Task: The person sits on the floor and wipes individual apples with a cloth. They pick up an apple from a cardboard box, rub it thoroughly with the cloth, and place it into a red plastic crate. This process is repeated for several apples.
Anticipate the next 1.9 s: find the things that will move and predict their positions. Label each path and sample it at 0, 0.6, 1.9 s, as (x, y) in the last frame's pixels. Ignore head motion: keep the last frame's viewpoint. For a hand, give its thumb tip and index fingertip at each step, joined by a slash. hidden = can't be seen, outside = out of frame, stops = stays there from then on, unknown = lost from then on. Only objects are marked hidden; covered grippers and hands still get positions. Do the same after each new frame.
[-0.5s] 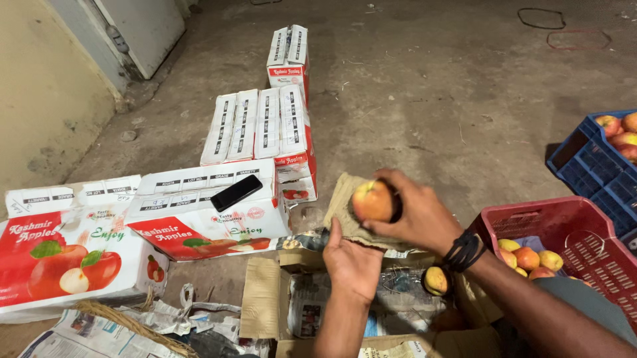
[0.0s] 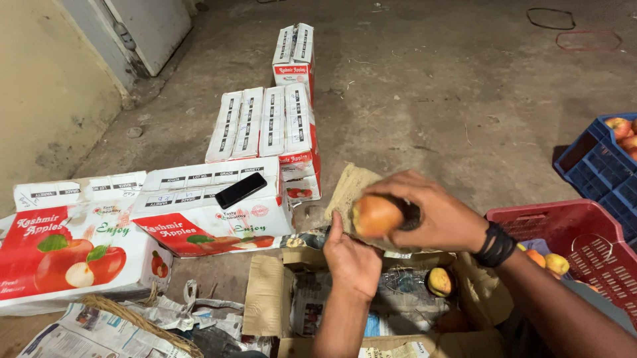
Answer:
beige wiping cloth: (356, 202) (354, 202) (360, 215)
right hand: (391, 236)/(368, 195) (367, 246)/(362, 201) (376, 235)/(373, 193)

